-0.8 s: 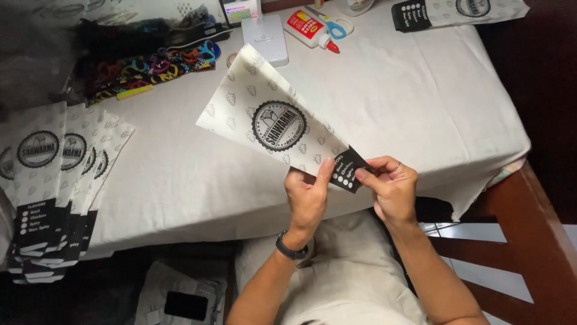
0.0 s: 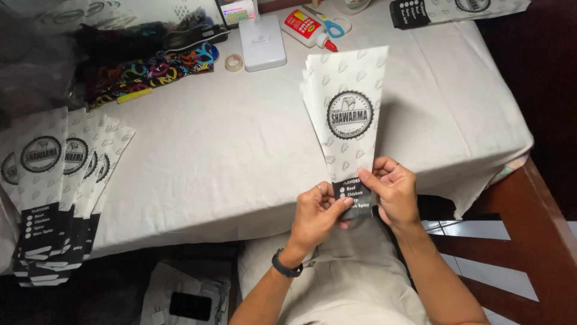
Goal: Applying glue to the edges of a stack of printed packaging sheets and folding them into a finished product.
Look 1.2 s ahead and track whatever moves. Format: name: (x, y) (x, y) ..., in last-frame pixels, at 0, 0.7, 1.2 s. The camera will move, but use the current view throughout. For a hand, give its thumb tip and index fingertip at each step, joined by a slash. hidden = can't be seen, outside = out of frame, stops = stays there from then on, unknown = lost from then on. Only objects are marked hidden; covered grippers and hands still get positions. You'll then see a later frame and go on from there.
bunch of folded shawarma wrappers: (350, 125) (377, 145) (503, 7)
left hand: (351, 199)/(342, 203) (340, 215)/(336, 216) (283, 200)/(286, 208)
right hand: (356, 169)/(363, 167) (372, 166)/(381, 158) (481, 18)/(505, 4)

